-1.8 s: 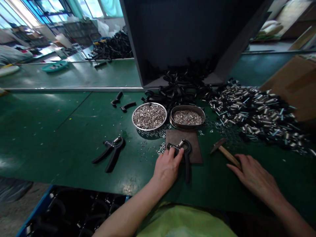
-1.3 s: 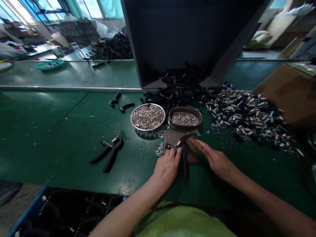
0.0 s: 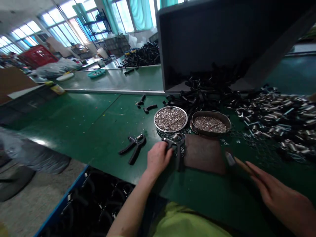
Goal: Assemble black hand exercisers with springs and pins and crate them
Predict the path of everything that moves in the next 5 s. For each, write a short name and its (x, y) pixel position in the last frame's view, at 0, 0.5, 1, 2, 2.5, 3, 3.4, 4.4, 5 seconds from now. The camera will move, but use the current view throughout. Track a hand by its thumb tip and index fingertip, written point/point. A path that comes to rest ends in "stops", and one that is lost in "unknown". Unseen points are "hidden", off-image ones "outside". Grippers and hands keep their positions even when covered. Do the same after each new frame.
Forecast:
wooden-handled hammer: (239, 163) (272, 179) outside stops
black hand exerciser: (175, 149) (132, 144) stops
black exerciser handle: hidden hidden hidden hidden (204, 92) (172, 82) (171, 141) (180, 163) (186, 164)
steel coil spring: hidden hidden hidden hidden (252, 118) (250, 127) (246, 150) (221, 168) (221, 174)
left hand: (169, 150)/(166, 148) (160, 123)/(159, 123) (216, 110)/(213, 105) (214, 109)/(215, 110) (207, 90)/(204, 87) (181, 86)/(175, 80) (172, 144)/(167, 139) (174, 159)/(180, 160) (204, 171)/(198, 166)

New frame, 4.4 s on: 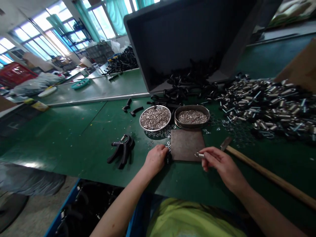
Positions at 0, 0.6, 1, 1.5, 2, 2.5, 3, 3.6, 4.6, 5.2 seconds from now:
black exerciser handle: (167, 158) (169, 157) (175, 165) (187, 170) (194, 168) (185, 162) (190, 165) (183, 163) (179, 160) (175, 152)
steel coil spring: (200, 155) (199, 161) (195, 159) (198, 155) (200, 157) (193, 153) (193, 154) (185, 146) (175, 145) (175, 139)
adjustment screw with black knob: hidden hidden hidden hidden hidden hidden hidden (224, 110) (188, 156) (184, 150)
left hand: (162, 155)/(168, 155) (185, 161)/(181, 157) (188, 165)/(186, 163) (201, 169)/(195, 162) (211, 181)/(204, 169) (192, 155)/(192, 163) (194, 154)/(197, 164) (178, 144)/(189, 157) (179, 149)/(180, 155) (183, 149)/(173, 145)
right hand: (203, 154)/(200, 154) (196, 159)/(196, 159) (192, 160)/(191, 158) (196, 157)/(192, 154) (198, 158)/(196, 157) (211, 126)/(212, 128) (196, 156)/(193, 156) (223, 115)/(222, 114) (191, 152)/(186, 152) (185, 146)/(184, 148)

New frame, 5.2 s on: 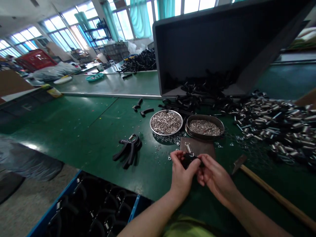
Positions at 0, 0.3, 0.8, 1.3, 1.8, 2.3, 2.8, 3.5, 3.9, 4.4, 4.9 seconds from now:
wooden-handled hammer: (269, 189) (269, 189) (269, 189) (269, 189) (269, 189) (269, 189) (269, 189) (269, 189) (269, 189) (269, 189) (258, 178)
black exerciser handle: (187, 163) (184, 160) (194, 165) (194, 164) (193, 165) (194, 166) (196, 166) (188, 168) (190, 169) (196, 160) (197, 163)
steel coil spring: (188, 148) (185, 147) (199, 154) (199, 154) (199, 155) (200, 155) (201, 155) (192, 148) (195, 148) (204, 151) (206, 157)
adjustment screw with black knob: (198, 162) hidden hidden hidden hidden hidden hidden (184, 153) hidden hidden hidden
left hand: (197, 161)/(184, 154) (195, 165)/(181, 154) (201, 175)/(192, 157) (200, 174)/(192, 158) (200, 175)/(192, 158) (199, 174)/(196, 154) (200, 175)/(197, 154) (182, 149)/(191, 155) (187, 151)/(193, 157) (207, 171)/(201, 153) (203, 176)/(196, 158)
right hand: (200, 158)/(197, 160) (183, 140)/(184, 144) (169, 123)/(169, 125) (192, 141)/(192, 143) (196, 151)/(197, 156) (197, 153)/(196, 156) (195, 126)/(196, 127) (202, 154)/(202, 154) (199, 157)/(202, 161) (204, 156)/(204, 158) (260, 184)/(266, 185)

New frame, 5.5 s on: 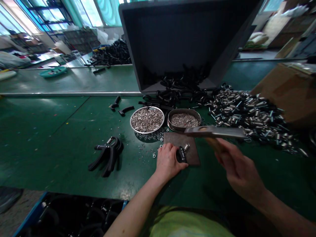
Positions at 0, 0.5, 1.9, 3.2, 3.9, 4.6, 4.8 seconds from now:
wooden-handled hammer: (212, 140) (224, 156) (250, 173) stops
black exerciser handle: (180, 155) (178, 153) (196, 164) (197, 182) (192, 176) (189, 188) (184, 173)
steel coil spring: (187, 147) (183, 143) (194, 147) (188, 158) (178, 158) (183, 162) (179, 154)
adjustment screw with black knob: hidden hidden hidden hidden (190, 170) (187, 163) (187, 161)
black hooked exerciser handle: hidden hidden (145, 102) (173, 161) (171, 162) (174, 167) (168, 167)
left hand: (187, 166)/(179, 151) (189, 160)/(177, 148) (148, 101)/(148, 98) (198, 179)/(180, 156) (188, 179)/(176, 146) (190, 180)/(181, 153) (176, 150)/(175, 140)
right hand: (216, 154)/(206, 142) (225, 163)/(222, 153) (197, 152)/(191, 152) (196, 166)/(191, 167) (191, 162)/(184, 169) (180, 162)/(180, 166) (179, 147)/(183, 150)

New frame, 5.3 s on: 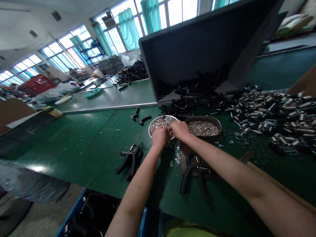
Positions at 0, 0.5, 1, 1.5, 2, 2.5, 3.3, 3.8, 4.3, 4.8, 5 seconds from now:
wooden-handled hammer: (257, 167) (257, 167) (257, 167) (257, 167) (257, 167) (262, 174) (218, 175) (260, 178) hidden hidden hidden
black exerciser handle: (203, 185) (203, 185) (203, 185) (203, 185) (203, 184) (203, 184) (203, 185) (199, 183) (188, 168) stops
adjustment screw with black knob: (207, 171) (207, 171) (207, 171) (207, 171) (209, 171) (211, 171) (210, 171) (210, 171) (188, 155) stops
black hooked exerciser handle: (187, 174) (187, 174) (187, 174) (187, 174) (186, 176) (191, 169) (189, 164) (189, 161) (202, 169) (204, 159) (204, 159)
left hand: (167, 132)/(168, 133) (167, 134)/(168, 135) (165, 130)/(166, 126) (192, 159)/(189, 161) (190, 165)/(190, 163) (192, 164)/(195, 160) (195, 174)/(188, 165) (190, 170)/(196, 165) (206, 179)/(202, 169) unknown
right hand: (172, 129)/(173, 131) (170, 132)/(171, 129) (179, 131)/(174, 129) (200, 149)/(199, 152) (194, 154)/(195, 157) (261, 180)/(265, 173) (221, 177)/(208, 168) (239, 170)/(230, 160) (214, 134)/(215, 135) (206, 134)/(206, 133) (209, 132)/(207, 133)

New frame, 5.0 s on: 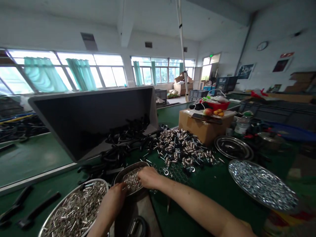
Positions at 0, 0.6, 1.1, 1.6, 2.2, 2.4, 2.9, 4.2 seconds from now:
wooden-handled hammer: hidden hidden (179, 202) (179, 202) (184, 198) (171, 199) (152, 201) hidden
steel coil spring: (134, 226) (134, 226) (134, 226) hidden hidden hidden hidden outside
black hooked exerciser handle: (142, 228) (142, 228) (142, 228) outside outside outside outside outside
left hand: (126, 186)/(128, 187) (134, 183)/(131, 179) (129, 180)/(131, 176) (131, 223)/(126, 226) outside/(133, 236) outside/(133, 235) outside/(132, 234) outside
right hand: (142, 181)/(141, 181) (144, 198)/(141, 198) (137, 215)/(137, 218) (136, 216)/(136, 216) (190, 205)/(193, 199) (181, 206)/(179, 199) (160, 217)/(152, 197) unknown

